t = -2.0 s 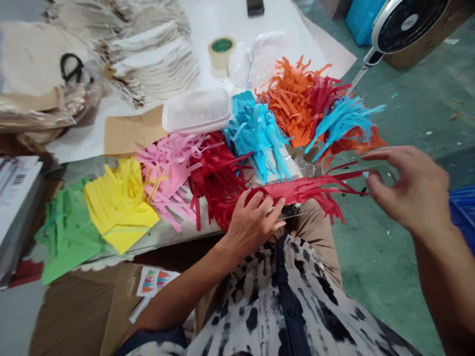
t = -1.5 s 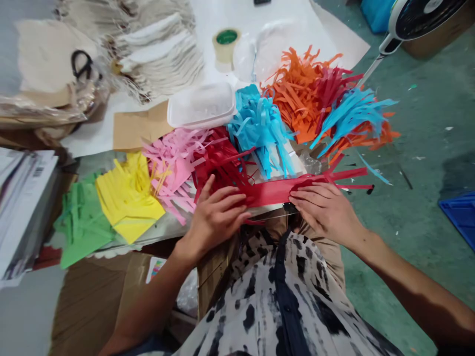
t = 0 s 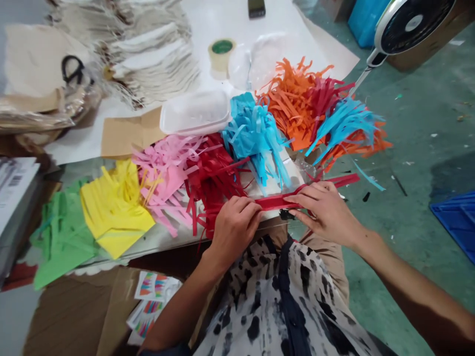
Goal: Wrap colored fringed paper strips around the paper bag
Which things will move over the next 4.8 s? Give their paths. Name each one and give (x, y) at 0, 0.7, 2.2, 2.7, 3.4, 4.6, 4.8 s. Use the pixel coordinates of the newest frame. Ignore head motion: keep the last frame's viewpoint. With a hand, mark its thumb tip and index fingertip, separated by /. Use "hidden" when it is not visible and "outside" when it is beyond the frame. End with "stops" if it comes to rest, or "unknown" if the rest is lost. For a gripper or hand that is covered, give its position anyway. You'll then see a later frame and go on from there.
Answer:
left hand: (263, 211)/(261, 213) (255, 202)/(248, 206) (271, 209)/(270, 202) (265, 204)/(268, 203) (253, 199)/(249, 198) (264, 199)/(263, 199) (257, 196)/(254, 198)
right hand: (293, 210)/(288, 203) (290, 198)/(296, 203) (292, 207)/(288, 201) (289, 202)/(288, 197) (291, 194)/(295, 192) (287, 198)/(288, 196) (288, 195)/(291, 195)

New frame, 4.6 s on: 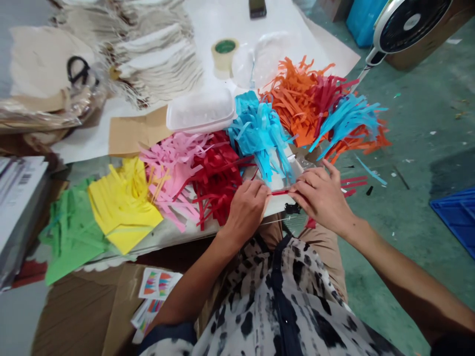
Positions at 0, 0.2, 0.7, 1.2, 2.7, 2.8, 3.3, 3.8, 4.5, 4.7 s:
red fringed paper strip: (279, 193) (277, 192) (284, 191) (275, 191) (237, 199) (236, 199) (237, 203) (242, 204) (246, 207) (248, 208)
left hand: (269, 194)/(268, 195) (262, 192)/(259, 193) (258, 193)/(268, 192) (269, 198)/(269, 194) (217, 173)/(217, 175) (211, 170)/(210, 173) (210, 179)/(213, 180) (231, 196)/(232, 199) (243, 206)/(243, 211) (246, 208)/(247, 212)
right hand: (291, 192)/(292, 192) (292, 189)/(296, 190) (309, 187)/(309, 183) (285, 188)/(281, 192) (205, 149)/(212, 156) (200, 121)/(204, 127) (212, 108)/(213, 111) (239, 190)/(237, 191) (255, 202)/(249, 203) (260, 205)/(254, 206)

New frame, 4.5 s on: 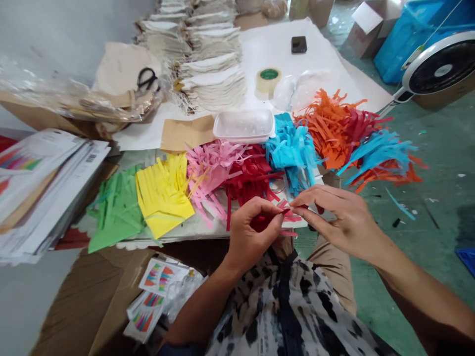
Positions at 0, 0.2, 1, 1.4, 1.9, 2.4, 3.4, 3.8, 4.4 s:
red fringed paper strip: (275, 216) (276, 217) (284, 218) (308, 220) (361, 126) (347, 122) stops
left hand: (284, 214)/(283, 217) (287, 216)/(287, 219) (306, 223)/(299, 215) (321, 223)/(312, 235) (310, 217)/(313, 207) (256, 220)/(258, 223) (193, 201)/(193, 200) (195, 196)/(189, 196) (189, 193)/(189, 191)
right hand: (298, 211)/(293, 211) (301, 215)/(296, 215) (310, 220)/(304, 218) (329, 216)/(327, 221) (469, 103)/(460, 107) (332, 159)/(335, 152) (209, 187)/(213, 190) (208, 186)/(211, 189) (196, 189)/(191, 185)

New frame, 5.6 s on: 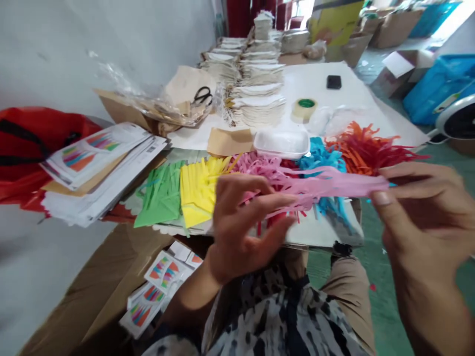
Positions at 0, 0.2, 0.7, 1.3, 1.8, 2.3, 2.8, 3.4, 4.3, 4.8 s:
pink fringed paper strip: (334, 185) (376, 212) (422, 250) (388, 317) (332, 231) (333, 229) (321, 226) (317, 225) (333, 224) (316, 224)
left hand: (284, 210)/(290, 194) (381, 232)/(374, 206) (423, 256)/(430, 260) (395, 296)/(363, 283) (313, 218)/(318, 202) (321, 252)/(334, 242) (307, 225)/(304, 228) (302, 221)/(303, 216) (317, 238)/(331, 236) (295, 220)/(301, 221)

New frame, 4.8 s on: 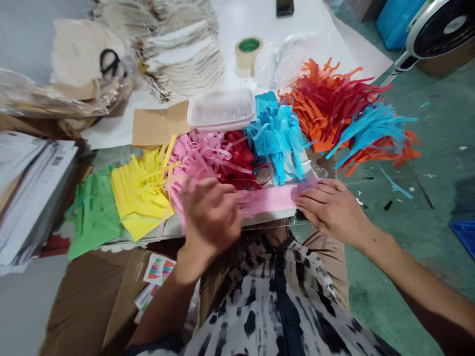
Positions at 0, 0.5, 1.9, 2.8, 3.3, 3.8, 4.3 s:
pink fringed paper strip: (269, 201) (287, 195) (269, 194) (279, 191) (277, 191) (272, 190) (283, 189)
left hand: (240, 205)/(248, 205) (281, 205)/(285, 200) (240, 200)/(246, 205) (265, 191)/(259, 193) (264, 191)/(258, 191) (243, 196)/(249, 200) (278, 192)/(276, 193)
right hand: (301, 207)/(294, 201) (300, 205)/(295, 199) (304, 200)/(294, 195) (296, 187)/(300, 186) (292, 185)/(297, 183) (311, 192)/(302, 190) (292, 191)/(292, 189)

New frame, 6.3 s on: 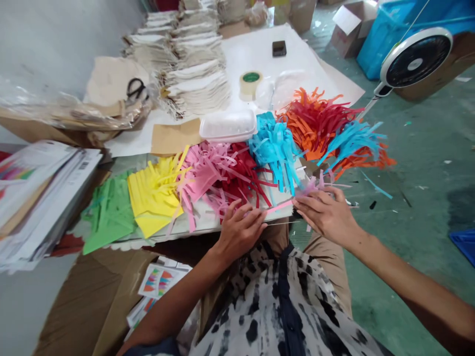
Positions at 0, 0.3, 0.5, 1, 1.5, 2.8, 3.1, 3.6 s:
pink fringed paper strip: (281, 206) (280, 207) (279, 213) (276, 218) (279, 210) (229, 203) (231, 207) (224, 213)
left hand: (266, 223)/(271, 213) (275, 217)/(272, 213) (277, 227)/(275, 215) (271, 223)/(278, 218) (279, 217)/(280, 223) (236, 183)/(232, 183) (234, 186)/(235, 183) (226, 189)/(227, 192)

